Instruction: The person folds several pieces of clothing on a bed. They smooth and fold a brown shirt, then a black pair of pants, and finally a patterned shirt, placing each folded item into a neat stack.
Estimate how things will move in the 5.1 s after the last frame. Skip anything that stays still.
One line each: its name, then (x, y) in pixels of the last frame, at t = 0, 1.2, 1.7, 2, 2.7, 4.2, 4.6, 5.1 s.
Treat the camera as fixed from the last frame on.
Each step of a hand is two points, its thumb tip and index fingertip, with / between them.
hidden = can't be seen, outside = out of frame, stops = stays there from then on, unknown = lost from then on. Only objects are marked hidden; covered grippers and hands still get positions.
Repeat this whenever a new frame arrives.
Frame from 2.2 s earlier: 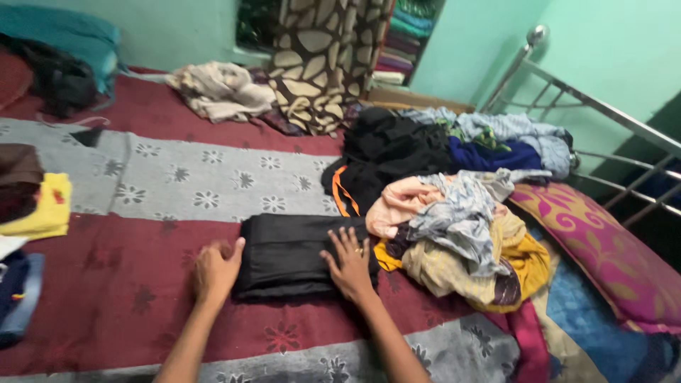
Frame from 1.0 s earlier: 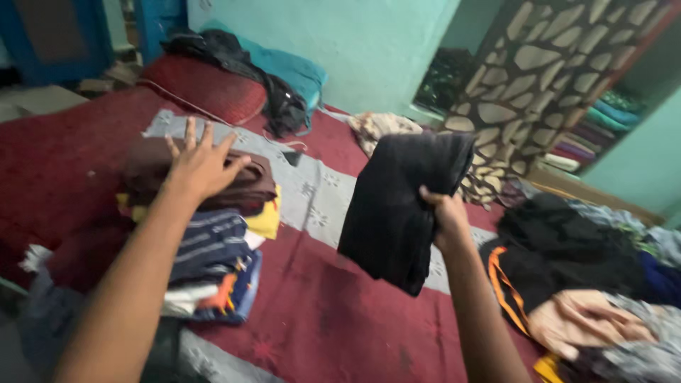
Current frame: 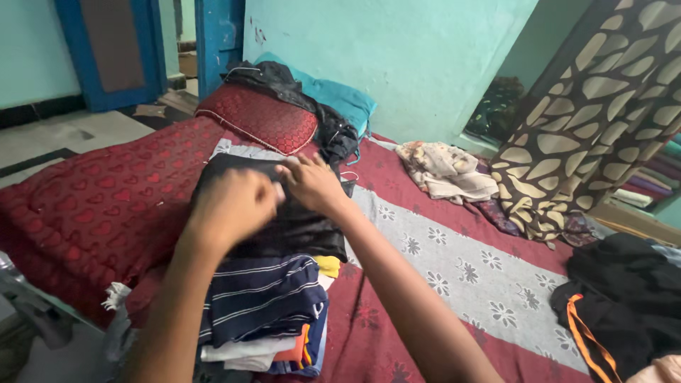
folded black pants: (279, 213) (293, 207) stops
blue and white patterned shirt: outside outside outside outside outside (480, 331) (522, 280) (481, 337)
left hand: (274, 196)/(262, 204) (263, 199)/(254, 178) (485, 365)/(471, 322) outside/(479, 339) outside/(490, 355) (419, 248)/(417, 259) (475, 245)/(482, 236) (463, 341)/(441, 340)
right hand: (275, 176)/(279, 163) (316, 209)/(313, 194) (496, 377)/(502, 350) outside/(517, 380) outside (631, 347)/(620, 336) outside outside

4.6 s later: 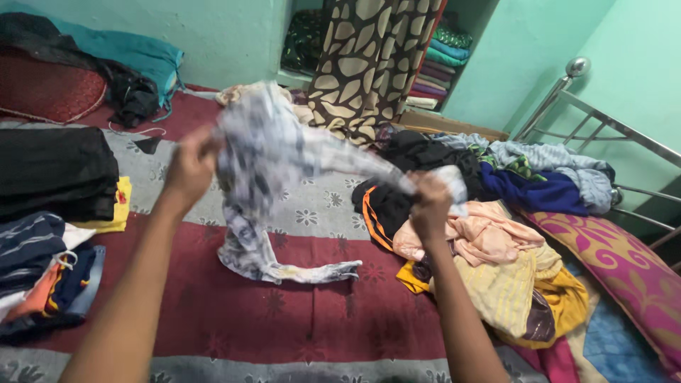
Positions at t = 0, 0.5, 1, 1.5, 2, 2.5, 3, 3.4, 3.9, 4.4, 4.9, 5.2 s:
blue and white patterned shirt: (266, 170) (271, 228) (257, 242) (260, 241) (255, 248) (248, 246) (257, 246) (258, 247) (247, 245) (253, 251) (255, 242) (259, 242)
left hand: (214, 152)/(221, 143) (251, 236)/(242, 243) (199, 247)/(192, 249) (191, 221)/(189, 223) (198, 254)/(186, 252) (382, 235)/(377, 217) (399, 240)/(391, 238) (399, 230)/(393, 243) (385, 194)/(379, 199) (400, 210)/(406, 203) (299, 246)/(296, 236) (283, 230)/(274, 231)
right hand: (421, 196)/(410, 180) (339, 245)/(336, 239) (361, 258)/(368, 259) (406, 268)/(406, 260) (402, 271)/(395, 249) (414, 241)/(415, 235) (405, 256)/(411, 245) (405, 253)/(407, 249) (408, 277)/(399, 272) (399, 265)/(408, 250) (407, 268)/(410, 259) (412, 265)/(415, 259)

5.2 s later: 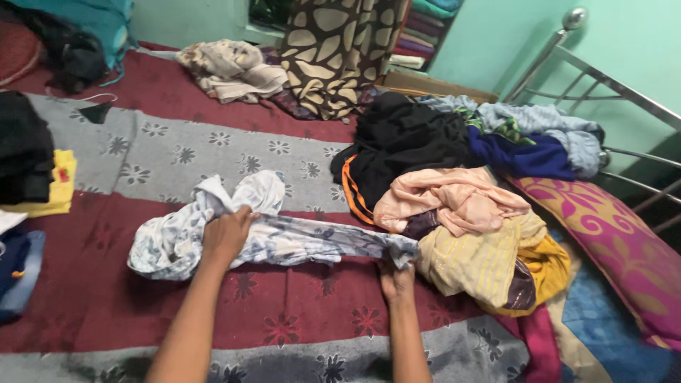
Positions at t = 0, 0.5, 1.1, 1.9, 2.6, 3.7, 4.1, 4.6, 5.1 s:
blue and white patterned shirt: (229, 229) (217, 241) (220, 229) (211, 235) (216, 234) (218, 238) (234, 239) (231, 217) (266, 183)
left hand: (256, 215)/(246, 217) (258, 230)/(247, 222) (273, 254)/(275, 228) (272, 271)/(263, 231) (277, 271)/(260, 223) (278, 274)/(261, 226) (200, 275)/(175, 215) (200, 161)/(189, 156) (177, 104)/(190, 100)
right hand: (393, 248)/(397, 242) (379, 254)/(401, 255) (345, 239)/(356, 221) (276, 250)/(263, 237) (369, 241)/(372, 224) (347, 234)/(359, 216) (299, 266)/(301, 238) (302, 243)/(302, 220) (351, 155)/(356, 145)

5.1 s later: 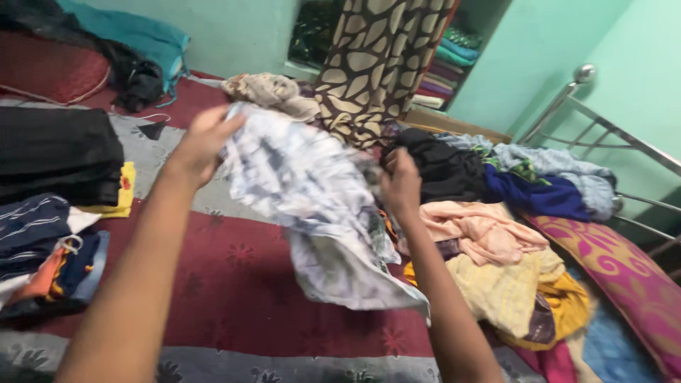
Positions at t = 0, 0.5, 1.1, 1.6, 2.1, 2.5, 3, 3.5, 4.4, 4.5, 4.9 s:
blue and white patterned shirt: (309, 197) (266, 239) (280, 233) (287, 215) (295, 218) (295, 234) (295, 236) (290, 240) stops
left hand: (239, 122)/(249, 119) (213, 229)/(220, 220) (223, 182)/(235, 175) (235, 206)/(250, 198) (256, 200)/(263, 191) (248, 284)/(262, 271) (283, 286)/(274, 244) (277, 299)/(266, 257) stops
right hand: (385, 175)/(391, 166) (325, 267)/(328, 257) (381, 221)/(381, 218) (403, 230)/(399, 213) (416, 237)/(411, 222) (409, 304)/(393, 286) (401, 275)/(403, 258) (395, 283)/(408, 263) (354, 295)/(355, 269) (358, 295)/(362, 267) (373, 283)/(387, 265)

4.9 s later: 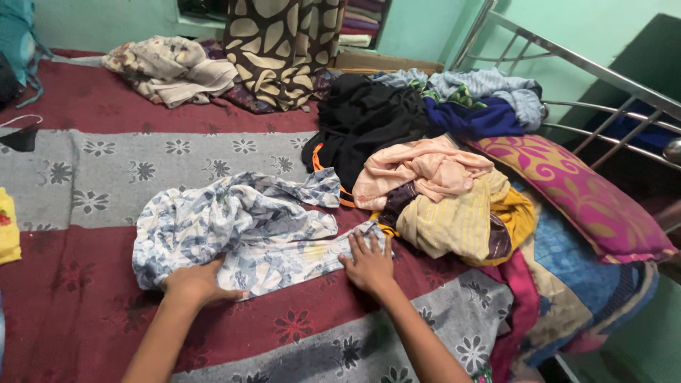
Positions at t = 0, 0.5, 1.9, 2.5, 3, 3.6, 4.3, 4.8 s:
blue and white patterned shirt: (239, 232) (232, 231) (208, 193) (157, 173) (166, 155) (174, 165) (148, 166) (253, 153)
left hand: (245, 298)/(221, 256) (244, 299)/(220, 256) (155, 111)/(140, 62) (135, 68)/(170, 86) (104, 42)/(155, 41) (105, 54)/(177, 58) (72, 32)/(105, 40) (115, 40)/(137, 17)
right hand: (343, 253)/(354, 232) (277, 280)/(264, 255) (298, 271)/(286, 250) (279, 193)/(267, 163) (293, 160)/(304, 116) (260, 193)/(258, 178) (259, 272)/(257, 255) (398, 128)/(391, 100)

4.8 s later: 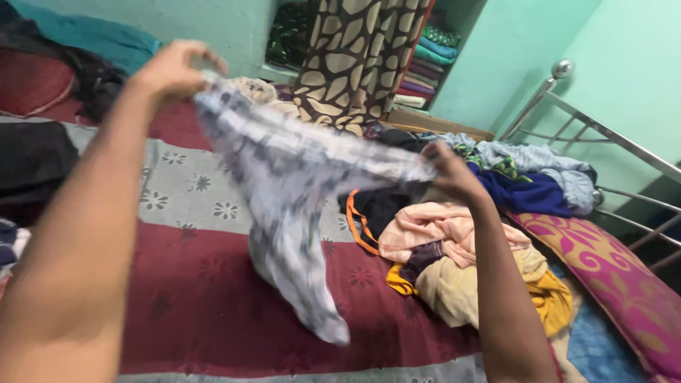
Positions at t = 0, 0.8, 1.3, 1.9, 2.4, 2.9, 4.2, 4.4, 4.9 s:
blue and white patterned shirt: (289, 186) (260, 247) (273, 241) (275, 224) (273, 216) (261, 221) (256, 236) (259, 220) (249, 212)
left hand: (203, 87)/(223, 72) (148, 294)/(164, 273) (277, 242)/(285, 217) (280, 273)/(286, 236) (277, 262)/(286, 244) (276, 265)/(274, 228) (269, 267)/(272, 262) (265, 244)/(265, 231) (270, 254)/(275, 226)
right hand: (424, 182)/(420, 157) (365, 287)/(350, 273) (334, 202)/(334, 199) (297, 170)/(305, 168) (304, 168)/(303, 165) (279, 175)/(288, 181) (312, 193)/(317, 198) (269, 160)/(270, 164) (264, 183)/(268, 179)

